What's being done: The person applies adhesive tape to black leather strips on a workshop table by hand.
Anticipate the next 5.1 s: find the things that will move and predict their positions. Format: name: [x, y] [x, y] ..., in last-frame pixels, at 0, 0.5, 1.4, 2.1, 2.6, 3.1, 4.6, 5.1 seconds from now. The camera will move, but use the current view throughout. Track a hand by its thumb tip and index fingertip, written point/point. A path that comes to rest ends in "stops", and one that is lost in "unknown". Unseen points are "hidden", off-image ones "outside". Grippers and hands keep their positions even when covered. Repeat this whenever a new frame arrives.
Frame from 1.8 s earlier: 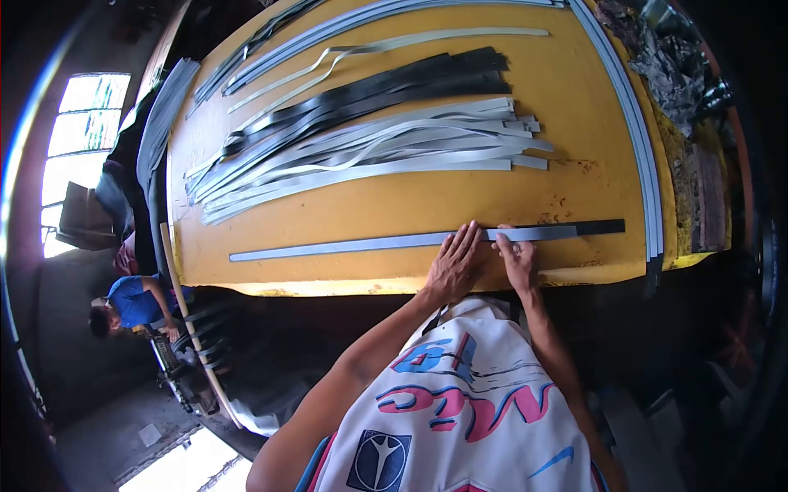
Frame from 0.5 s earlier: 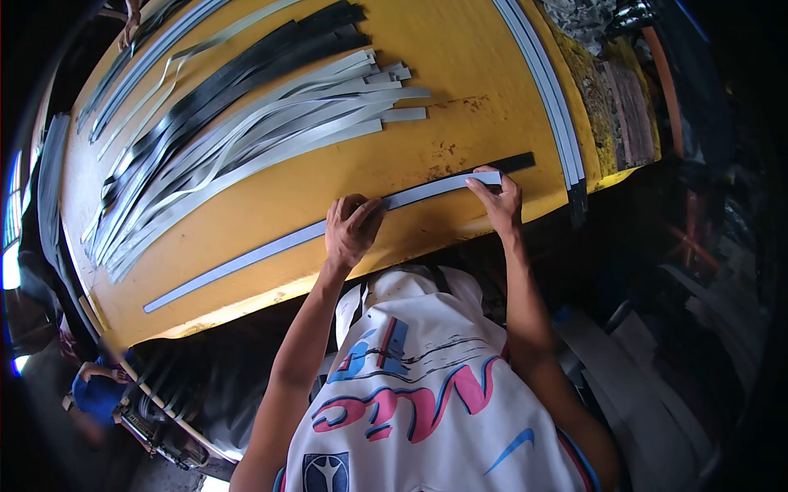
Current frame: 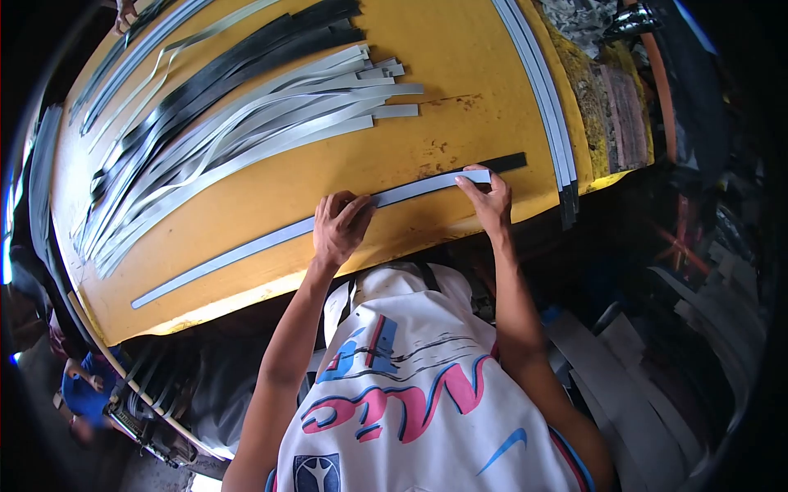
left hand: [371, 212]/[367, 199] [371, 212]/[374, 196] [431, 212]/[442, 190] [436, 210]/[449, 181] [448, 207]/[461, 176] [449, 208]/[463, 176] stops
right hand: [460, 178]/[467, 171] [460, 177]/[467, 170] [467, 175]/[474, 170] [480, 168]/[486, 163] [480, 169]/[487, 164] [481, 169]/[487, 164] [502, 165]/[501, 160] [490, 167]/[504, 160]

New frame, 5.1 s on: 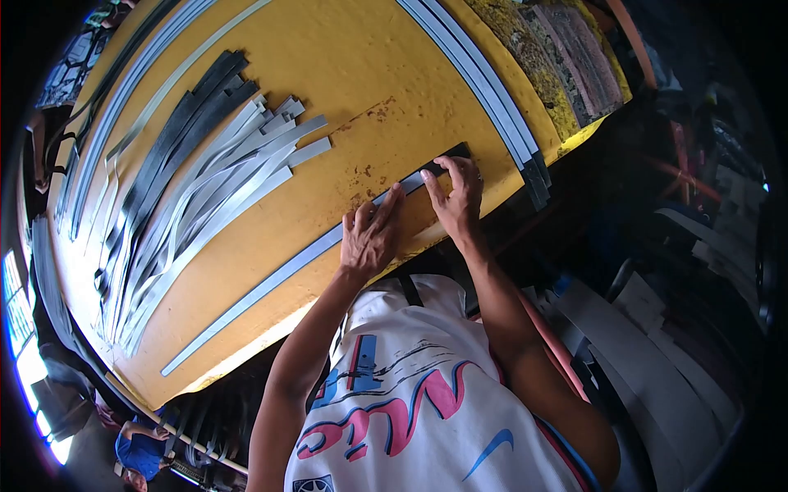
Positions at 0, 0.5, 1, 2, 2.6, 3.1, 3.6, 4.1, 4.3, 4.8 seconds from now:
grey tape strip on black leather backing: [320, 245] [319, 245] [302, 244] [302, 244] [302, 244] [302, 244] [302, 229] [300, 231] [322, 232] [297, 89]
left hand: [393, 231]/[401, 197] [390, 229]/[399, 195] [341, 273]/[315, 242] [237, 329]/[216, 311] [165, 365]/[161, 372] [225, 328]/[203, 317] [246, 311]/[230, 312] [257, 295]/[272, 283] [209, 346]/[211, 334] unknown
right hand: [424, 175]/[438, 162] [440, 173]/[446, 160] [313, 291]/[306, 248] [385, 193]/[405, 163] [315, 232]/[322, 204] [285, 307]/[268, 276] [396, 216]/[385, 195] [440, 242]/[427, 231] [537, 194]/[529, 192] [551, 261]/[549, 255]

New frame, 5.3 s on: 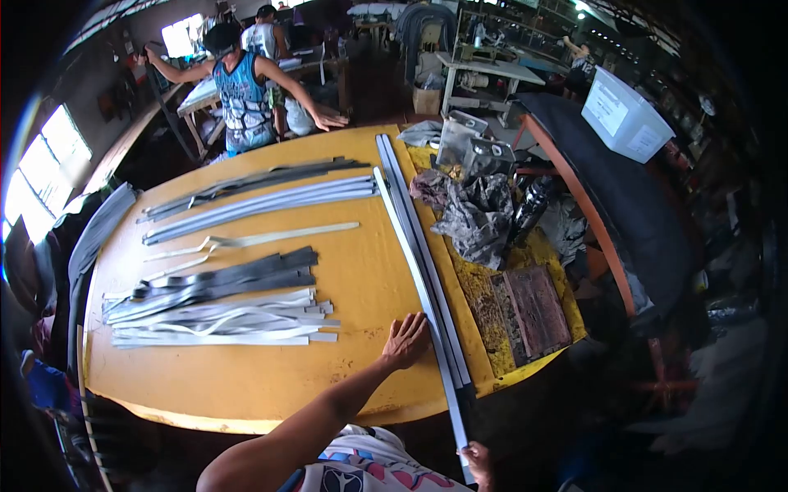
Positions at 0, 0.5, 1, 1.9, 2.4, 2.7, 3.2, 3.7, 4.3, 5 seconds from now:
grey tape strip on black leather backing: [427, 307] [429, 299] [420, 272] [409, 247] stops
black leather strip: hidden hidden hidden hidden hidden hidden [185, 288] [199, 284] [142, 283] [184, 340]
left hand: [428, 345]/[425, 316] [428, 344]/[429, 316] [409, 363]/[409, 336] [261, 401]/[258, 395] [207, 396]/[208, 392] [184, 397]/[187, 394] [173, 389]/[178, 389] [177, 354]/[182, 353] [166, 299]/[192, 299] [72, 316]/[75, 312]
right hand: [460, 448]/[461, 448] [459, 445]/[457, 445] [454, 364]/[459, 349] [423, 357]/[440, 341] [262, 303]/[265, 295] [258, 288]/[260, 274] [293, 268]/[296, 259] [305, 265]/[305, 253] [168, 233]/[175, 218] [230, 345]/[238, 328]

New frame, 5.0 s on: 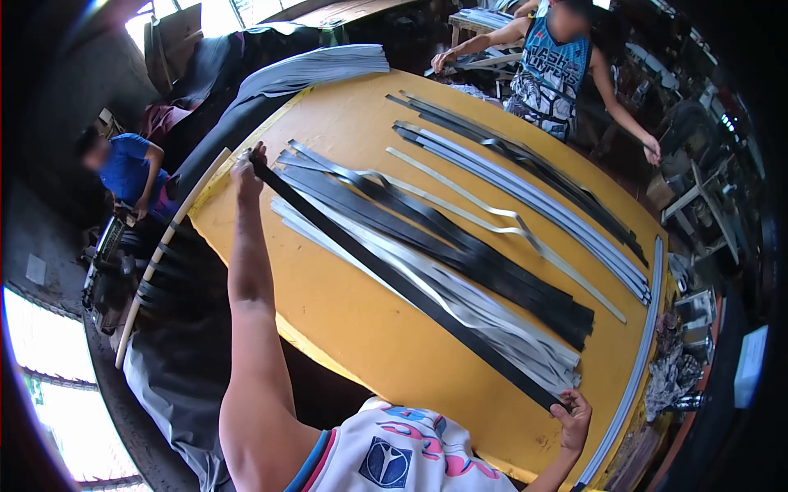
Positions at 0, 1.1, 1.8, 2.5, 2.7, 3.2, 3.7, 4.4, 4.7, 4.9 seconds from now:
black leather strip: [394, 280] [396, 352] stops
light grey tape strip: hidden hidden hidden [466, 300] [464, 296] [468, 313] [418, 320] [332, 449] outside outside
left hand: [245, 151]/[251, 148] [329, 306]/[308, 289] [327, 453]/[305, 448] [342, 453]/[324, 447] [345, 458]/[328, 452] [392, 397]/[398, 388] [323, 220]/[332, 215] [211, 323]/[257, 307] outside outside
right hand: [552, 408]/[563, 393] [544, 379]/[550, 374] [553, 354]/[555, 351] [558, 349]/[567, 343] [560, 346]/[567, 342] [586, 358]/[581, 356] [520, 421]/[520, 419] outside outside outside

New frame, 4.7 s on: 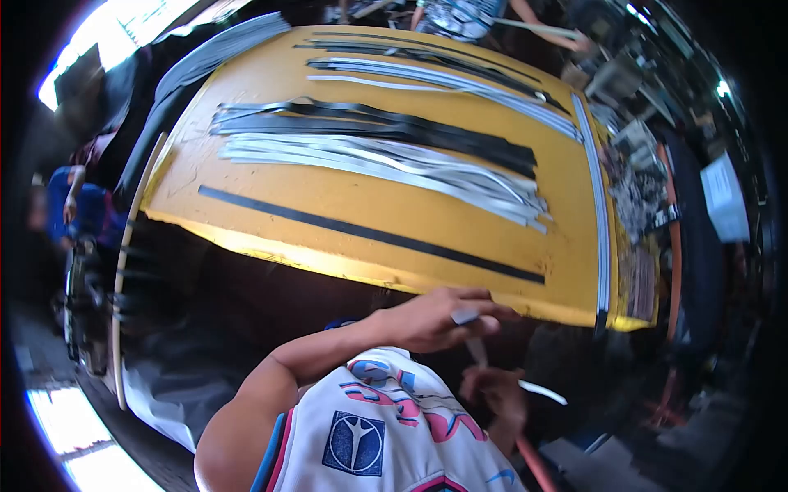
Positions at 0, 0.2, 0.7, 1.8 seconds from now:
light grey tape strip: [478, 353] [464, 402] [485, 413] [332, 364]
left hand: [485, 338]/[508, 313] [489, 403]/[528, 390] [374, 263]/[383, 235] [236, 209]/[228, 195]
right hand: [530, 372]/[485, 381] [512, 381]/[507, 362] [543, 474]/[550, 459] [478, 481]/[497, 457]

